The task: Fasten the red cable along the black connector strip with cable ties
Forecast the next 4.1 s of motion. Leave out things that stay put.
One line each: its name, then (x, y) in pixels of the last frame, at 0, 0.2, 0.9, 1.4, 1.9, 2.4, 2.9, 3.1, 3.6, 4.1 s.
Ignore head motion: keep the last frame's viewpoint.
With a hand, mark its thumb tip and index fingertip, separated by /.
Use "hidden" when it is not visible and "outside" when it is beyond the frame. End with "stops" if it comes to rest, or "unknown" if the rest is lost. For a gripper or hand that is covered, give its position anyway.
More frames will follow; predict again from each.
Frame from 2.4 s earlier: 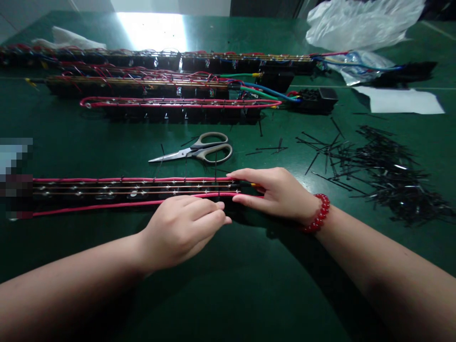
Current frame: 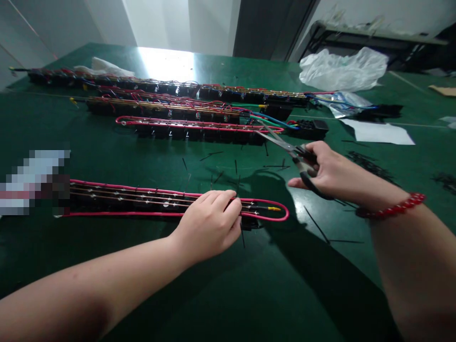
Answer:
black connector strip with red cable: (165, 203) (165, 203) (168, 203) (168, 204) (168, 204) (184, 208) stops
grey-handled scissors: (294, 152) (303, 195) (274, 207) (273, 207) (277, 202) (285, 209) (285, 213) (286, 213) (283, 214) (278, 212)
left hand: (239, 215)/(240, 206) (239, 219)/(239, 217) (245, 225)/(245, 216) (245, 228)/(245, 218) (245, 230)/(247, 219) (252, 246)/(263, 232) (254, 243)/(255, 229) stops
right hand: (284, 181)/(295, 154) (300, 221)/(311, 202) (272, 235)/(293, 215) (278, 223)/(296, 215) (285, 212)/(297, 210) (286, 226)/(305, 218) (286, 234)/(307, 224) (289, 232)/(308, 223) (285, 236)/(305, 225) (281, 235)/(300, 222)

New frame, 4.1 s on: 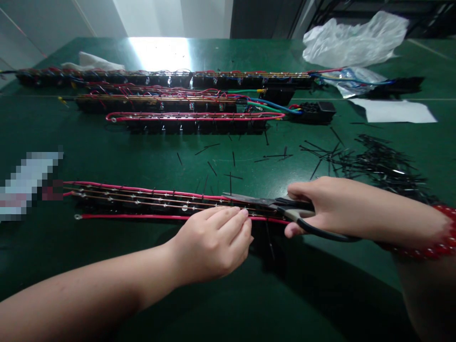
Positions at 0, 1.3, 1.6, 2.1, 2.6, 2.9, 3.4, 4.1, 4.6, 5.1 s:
black connector strip with red cable: (180, 206) (183, 206) (185, 206) (188, 207) (189, 207) (189, 207) (199, 219) stops
grey-handled scissors: (278, 205) (275, 203) (278, 203) (283, 204) (287, 188) (290, 182) (300, 211) (284, 215) (279, 215) (276, 218)
left hand: (253, 236)/(254, 222) (251, 239)/(256, 223) (249, 242)/(257, 226) (249, 243)/(256, 229) (248, 242)/(256, 232) (241, 218)/(238, 208) (252, 244)/(255, 239) (252, 262)/(263, 256) (252, 264)/(261, 256) (252, 262)/(258, 257)
right hand: (282, 229)/(303, 215) (282, 219)/(302, 211) (286, 218)/(304, 213) (294, 215)/(311, 211) (292, 203)/(310, 197) (286, 207)/(302, 195) (300, 227)/(309, 220) (288, 238)/(296, 227) (280, 237)/(293, 225) (278, 244)/(290, 227)

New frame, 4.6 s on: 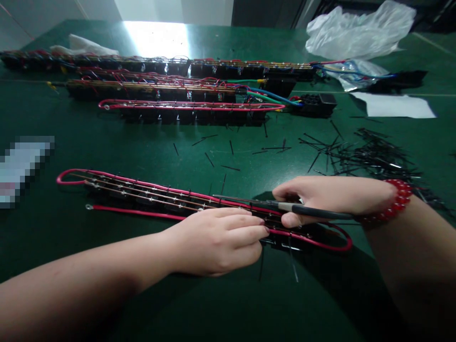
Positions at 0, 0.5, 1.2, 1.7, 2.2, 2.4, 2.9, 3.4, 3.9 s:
grey-handled scissors: (276, 205) (273, 208) (269, 207) (270, 204) (272, 203) (272, 203) (263, 205) (256, 204) (256, 203)
left hand: (248, 252)/(257, 245) (248, 251)/(254, 247) (248, 253)/(249, 249) (248, 249)/(253, 246) (247, 250)/(253, 247) (248, 249)/(257, 245) (218, 179)/(224, 167) (217, 183)/(224, 169) (218, 182)/(225, 170)
right hand: (277, 227)/(289, 216) (275, 233)/(286, 218) (269, 230)/(285, 214) (269, 225)/(284, 207) (272, 221)/(287, 205) (271, 222)/(287, 205) (264, 224)/(279, 207) (252, 228)/(273, 207) (251, 232)/(271, 206)

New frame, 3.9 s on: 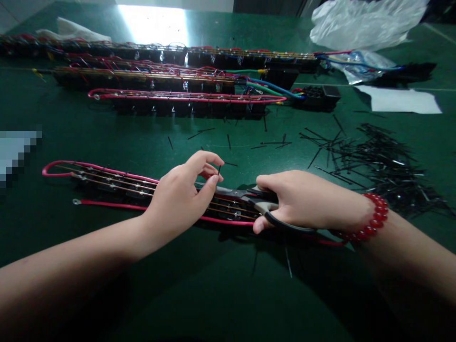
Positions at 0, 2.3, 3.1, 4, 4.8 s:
grey-handled scissors: (253, 199) hidden hidden (288, 199) (290, 200)
left hand: (213, 177)/(221, 164) (226, 193)/(213, 202) (239, 219)/(241, 219) (233, 215)/(238, 212) (233, 214)/(237, 211)

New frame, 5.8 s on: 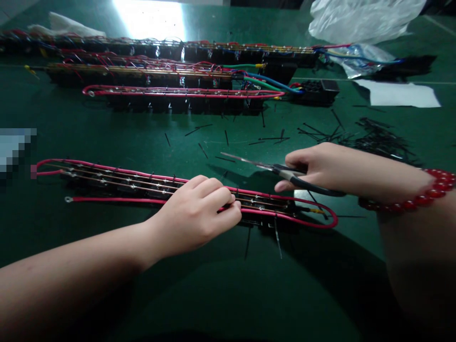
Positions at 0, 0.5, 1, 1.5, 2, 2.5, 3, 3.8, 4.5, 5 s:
black connector strip with red cable: (178, 195) (179, 193) (178, 190) (176, 191) (163, 171) (161, 172) (151, 177) stops
grey-handled scissors: (276, 170) (264, 153) (265, 152) (262, 149) (297, 151) (342, 213) (303, 219) (314, 210) (311, 212) (309, 209)
left hand: (229, 209)/(235, 207) (232, 212)/(235, 208) (226, 204)/(244, 202) (227, 205)/(242, 201) (211, 184)/(222, 180) (225, 185)/(229, 165) (227, 190)/(220, 173) (226, 191)/(218, 177) stops
right hand: (271, 190)/(297, 184) (276, 166)/(278, 163) (280, 161)/(277, 156) (276, 155)/(276, 151) (309, 176)/(291, 162) (353, 233)/(344, 217) (320, 243)/(318, 228) (328, 230)/(326, 214) (321, 231)/(320, 216) (320, 233)/(320, 214)

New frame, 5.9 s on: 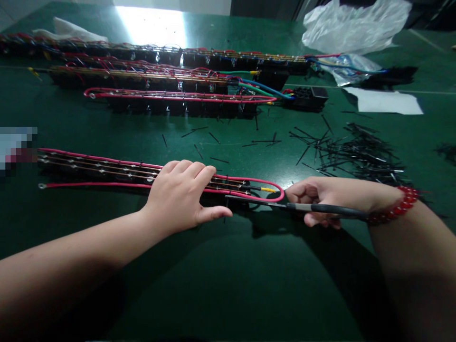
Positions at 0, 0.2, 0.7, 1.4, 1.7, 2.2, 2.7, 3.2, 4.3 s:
grey-handled scissors: (292, 206) (292, 207) (292, 206) (319, 208) (292, 160) (264, 154) stops
left hand: (233, 210)/(212, 176) (233, 213)/(212, 176) (229, 209)/(212, 176) (228, 207)/(212, 176) (226, 197)/(212, 176) (223, 194)/(213, 176) (223, 192)/(212, 176) (222, 192)/(211, 176) (213, 182)/(221, 167)
right hand: (303, 230)/(307, 210) (301, 230)/(305, 210) (301, 230)/(305, 211) (329, 231)/(332, 211) (299, 176)/(294, 167) (297, 153)/(289, 143) (303, 206)/(306, 200) (299, 196)/(308, 197) (291, 156)/(287, 156)

